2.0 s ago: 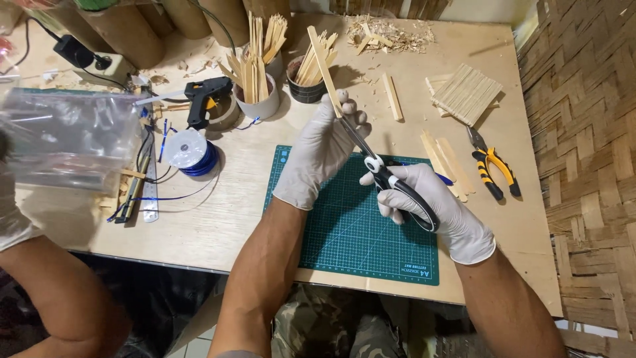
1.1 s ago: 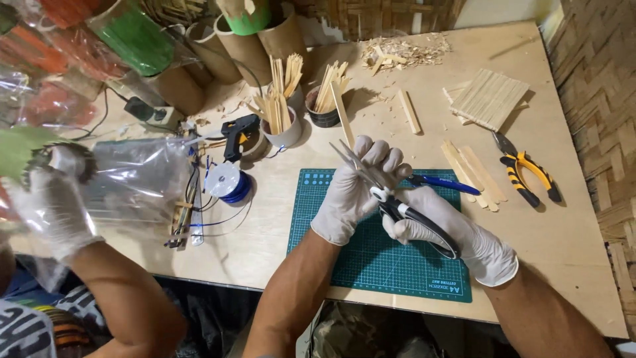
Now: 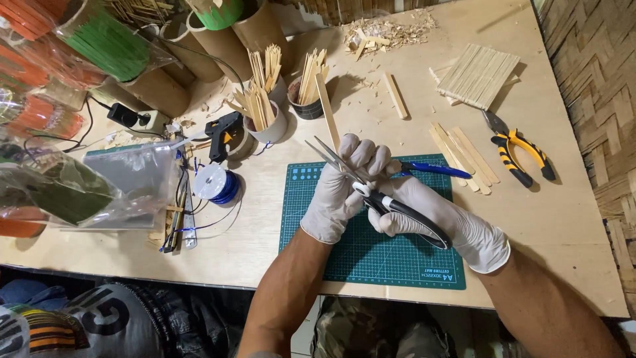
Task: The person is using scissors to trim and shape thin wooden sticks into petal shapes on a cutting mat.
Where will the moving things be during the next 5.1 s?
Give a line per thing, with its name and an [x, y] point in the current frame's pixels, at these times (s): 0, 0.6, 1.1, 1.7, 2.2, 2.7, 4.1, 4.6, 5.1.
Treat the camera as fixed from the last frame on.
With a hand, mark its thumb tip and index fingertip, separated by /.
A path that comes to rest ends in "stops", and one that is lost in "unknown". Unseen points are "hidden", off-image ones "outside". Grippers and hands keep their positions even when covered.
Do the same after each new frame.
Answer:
black and white scissors: [369, 193] [368, 188] [366, 187] [365, 186] [372, 196] [441, 121] [443, 122] [442, 126] [433, 122]
thin wooden stick: [328, 112] [333, 114] [331, 112] [332, 108] [334, 114] [357, 125] [369, 135] [375, 140] [392, 146]
left hand: [356, 148]/[344, 157] [351, 149]/[344, 161] [348, 146]/[343, 158] [347, 145]/[342, 160] [341, 133]/[347, 147] [381, 136]/[379, 144] [405, 152]/[401, 149] [408, 160]/[403, 158] [412, 160]/[406, 152]
right hand: [370, 231]/[372, 223] [357, 212]/[365, 202] [359, 211]/[368, 205] [363, 222]/[372, 216] [395, 239]/[366, 223] [399, 147]/[417, 119] [403, 154]/[419, 116] [402, 158]/[421, 125] [404, 159]/[416, 126]

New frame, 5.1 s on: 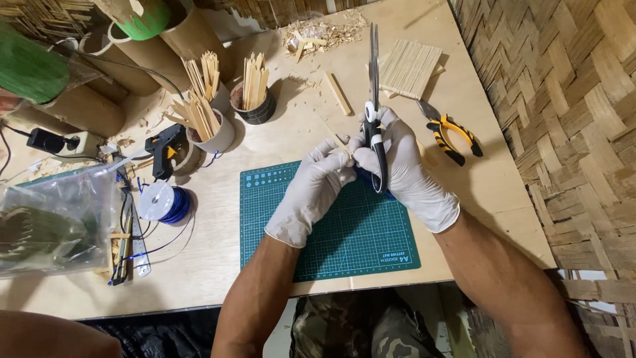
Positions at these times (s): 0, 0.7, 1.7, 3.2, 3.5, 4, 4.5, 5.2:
black and white scissors: [372, 113] [376, 106] [369, 107] [386, 102] [394, 90] [357, 114] [386, 101] [351, 117]
thin wooden stick: [337, 140] [327, 138] [325, 140] [358, 181] [367, 135] [337, 122] [344, 180] [258, 125]
left hand: [356, 151]/[350, 144] [343, 143]/[343, 146] [347, 150]/[342, 153] [369, 156]/[377, 152] [345, 146]/[367, 148] [341, 136]/[345, 149] [363, 152]/[369, 146] [282, 115]/[290, 122]
right hand: [350, 152]/[357, 119] [346, 148]/[351, 113] [350, 153]/[349, 121] [368, 139]/[373, 124] [375, 128]/[372, 112] [351, 156]/[354, 128] [366, 136]/[372, 119] [346, 155]/[351, 134]

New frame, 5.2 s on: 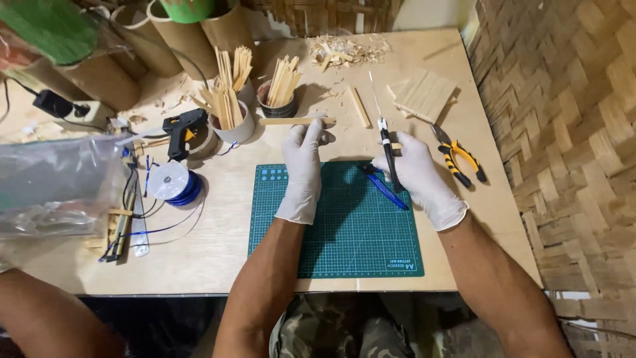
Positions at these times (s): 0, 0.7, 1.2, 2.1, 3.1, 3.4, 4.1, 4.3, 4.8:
black and white scissors: [384, 128] [363, 56] [389, 108] [406, 119] [358, 155] stops
thin wooden stick: [297, 121] [302, 114] [334, 120] [351, 124] [312, 101] stops
left hand: [323, 115]/[328, 123] [323, 116]/[333, 126] [360, 134]/[363, 142] [374, 144]/[374, 149] [332, 117]/[339, 128] [337, 120]/[343, 131] [340, 122]/[346, 134] stops
right hand: [374, 162]/[379, 143] [346, 96]/[351, 75] [367, 142]/[375, 119] [378, 151]/[386, 129] [347, 183]/[346, 162] [347, 181]/[347, 163] [343, 176]/[347, 173] [347, 179]/[350, 166] [348, 178]/[348, 162]

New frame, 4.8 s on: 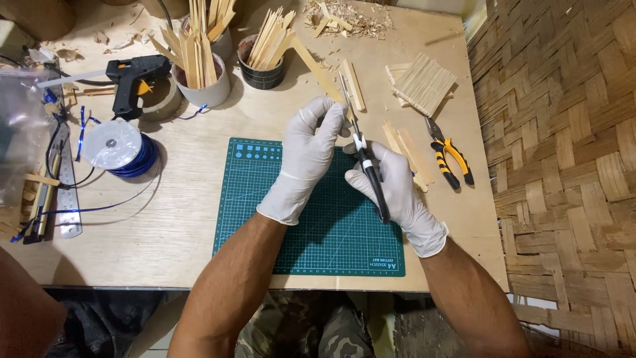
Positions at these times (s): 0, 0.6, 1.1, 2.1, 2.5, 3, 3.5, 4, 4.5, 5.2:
black and white scissors: [360, 143] [360, 143] [359, 142] [363, 143] [363, 143] [364, 143] [364, 142] [368, 139] [363, 141] [437, 108]
thin wooden stick: [320, 74] [319, 79] [318, 80] [317, 85] [315, 85] [315, 84] [317, 82] [321, 79] [302, 64] [408, 110]
left hand: [346, 103]/[350, 120] [345, 103]/[349, 119] [346, 104]/[352, 117] [349, 108]/[353, 122] [349, 107]/[353, 122] [349, 108]/[353, 121] [353, 107]/[358, 122] [361, 116]/[361, 122] [338, 98]/[342, 108] [381, 152]/[383, 154]
right hand: [343, 170]/[344, 151] [340, 171]/[343, 158] [342, 171]/[343, 155] [346, 169]/[347, 153] [347, 170]/[348, 155] [348, 171]/[351, 157] [343, 165]/[357, 143] [349, 162]/[369, 135] [344, 170]/[357, 137] [394, 135]/[412, 114]

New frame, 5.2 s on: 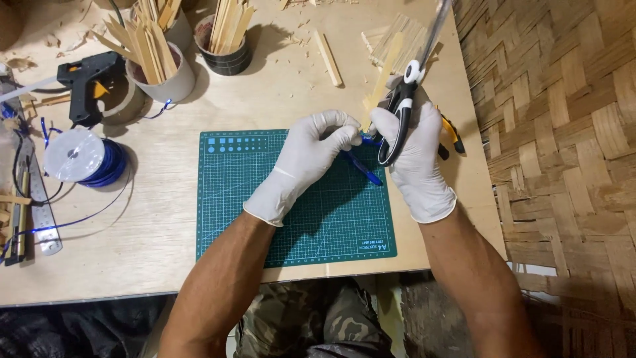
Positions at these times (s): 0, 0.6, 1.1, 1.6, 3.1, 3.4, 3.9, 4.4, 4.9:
black and white scissors: [412, 75] [391, 77] [333, 119] [332, 122] [334, 124] [333, 127] [436, 64] [449, 64] [454, 65]
thin wooden stick: [382, 82] [359, 58] [324, 26] [330, 25] [325, 38] [309, 24] [392, 104] [398, 103] [400, 102]
left hand: [358, 131]/[361, 132] [339, 113]/[343, 114] [317, 92]/[320, 96] [320, 92]/[321, 94] [318, 96]/[322, 97] [311, 90]/[312, 88] [352, 139]/[354, 143] [364, 145]/[366, 131] [362, 138]/[367, 131]
right hand: [369, 111]/[386, 85] [369, 103]/[366, 99] [322, 154]/[324, 144] [319, 157]/[325, 151] [319, 157]/[322, 137] [319, 172]/[316, 134] [391, 101]/[400, 72] [392, 93]/[413, 76] [393, 91]/[415, 79]

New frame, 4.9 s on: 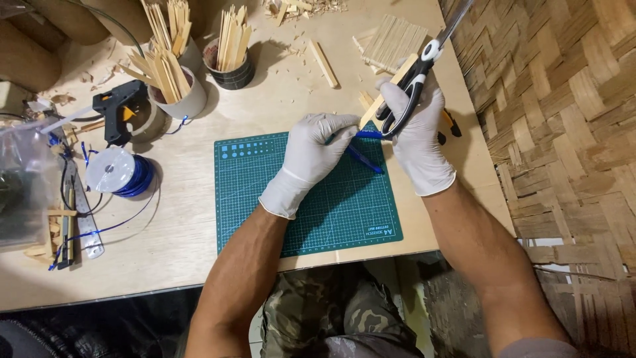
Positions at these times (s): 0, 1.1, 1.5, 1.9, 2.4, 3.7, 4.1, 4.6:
black and white scissors: [430, 52] [445, 51] [385, 76] [349, 99] [342, 108] [339, 101] [340, 99] [387, 65]
thin wooden stick: [387, 92] [364, 93] [329, 101] [312, 105] [308, 110] hidden hidden hidden
left hand: [355, 129]/[359, 122] [339, 113]/[336, 109] [304, 90]/[307, 88] [305, 88]/[306, 89] [301, 95]/[303, 100] [108, 25]/outside [143, 25]/[146, 18] outside
right hand: [379, 83]/[397, 70] [389, 80]/[409, 62] [350, 109]/[366, 84] [323, 133]/[338, 98] [318, 140]/[331, 106] [331, 127]/[342, 97] [331, 124]/[344, 94] [363, 83]/[383, 71]

